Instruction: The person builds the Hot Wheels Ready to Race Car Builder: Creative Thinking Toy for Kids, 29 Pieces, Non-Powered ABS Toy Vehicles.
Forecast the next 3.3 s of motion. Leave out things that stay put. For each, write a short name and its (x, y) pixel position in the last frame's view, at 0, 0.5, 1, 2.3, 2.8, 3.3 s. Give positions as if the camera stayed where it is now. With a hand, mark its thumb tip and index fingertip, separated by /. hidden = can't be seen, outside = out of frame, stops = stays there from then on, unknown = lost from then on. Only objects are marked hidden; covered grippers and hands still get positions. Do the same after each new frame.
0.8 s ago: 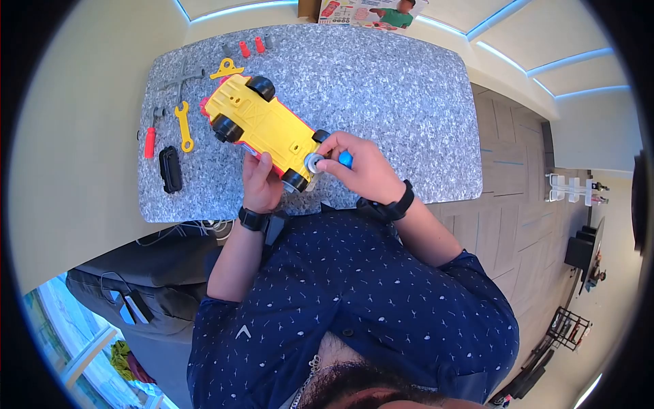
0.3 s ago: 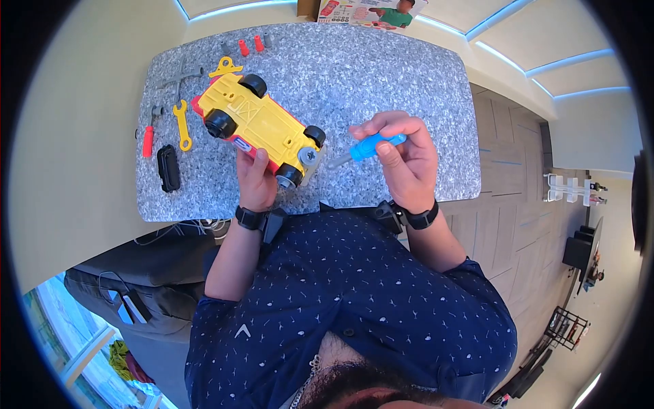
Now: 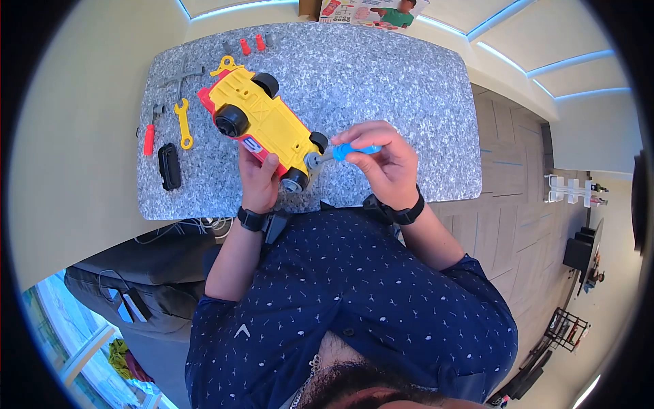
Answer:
red and yellow toy car: (263, 127) (256, 122) (262, 123) (304, 89) (321, 91) (323, 91)
blue-handled toy screwdriver: (344, 152) (348, 163) (348, 166) (383, 131) (394, 111) (389, 112)
left hand: (272, 154)/(257, 124) (277, 157)/(249, 123) (292, 163)/(257, 123) (300, 136)/(274, 80) (310, 99)/(334, 73) (314, 119)/(320, 69)
right hand: (350, 155)/(355, 144) (351, 169)/(358, 154) (344, 172)/(349, 145) (374, 140)/(379, 131) (384, 111)/(398, 105) (378, 109)/(396, 106)

